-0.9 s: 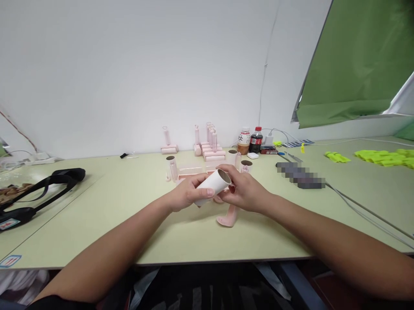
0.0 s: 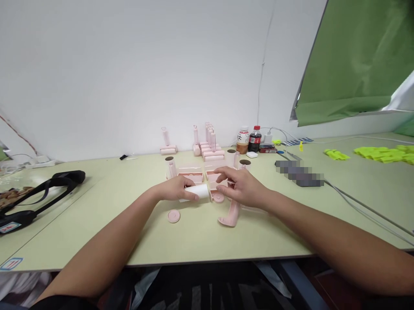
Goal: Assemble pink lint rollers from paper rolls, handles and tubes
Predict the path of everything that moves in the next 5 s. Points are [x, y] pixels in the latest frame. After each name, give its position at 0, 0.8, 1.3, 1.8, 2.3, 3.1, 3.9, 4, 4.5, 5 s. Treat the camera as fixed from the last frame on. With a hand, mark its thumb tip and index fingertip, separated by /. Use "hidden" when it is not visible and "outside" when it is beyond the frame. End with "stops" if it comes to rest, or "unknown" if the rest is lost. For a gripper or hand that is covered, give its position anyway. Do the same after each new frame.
white paper roll: [196, 192] [209, 183] [216, 169] [216, 168] [182, 171] hidden [167, 178] stops
pink lint roller handle frame: [232, 214] [232, 212] [231, 202] [231, 202] [232, 206] [233, 206] [233, 207] [233, 207] [218, 198] [198, 186]
round pink end cap: [173, 215] [173, 215] [181, 202] [186, 202] [186, 202] [186, 202] hidden hidden hidden hidden
left hand: [199, 199]/[194, 198] [195, 210]/[187, 197] [183, 204]/[185, 201] [198, 175]/[202, 173] [171, 168]/[175, 166] [186, 176]/[190, 173] [197, 185]/[196, 184] [200, 181]/[199, 182] [229, 196]/[224, 200] [206, 184]/[204, 182]
right hand: [218, 187]/[212, 174] [220, 183]/[227, 190] [226, 171]/[231, 177] [227, 173]/[232, 178] [224, 177]/[220, 165] [226, 176]/[222, 172] [225, 177]/[221, 176] [225, 177]/[221, 176] [229, 181]/[221, 159] [210, 197]/[222, 201]

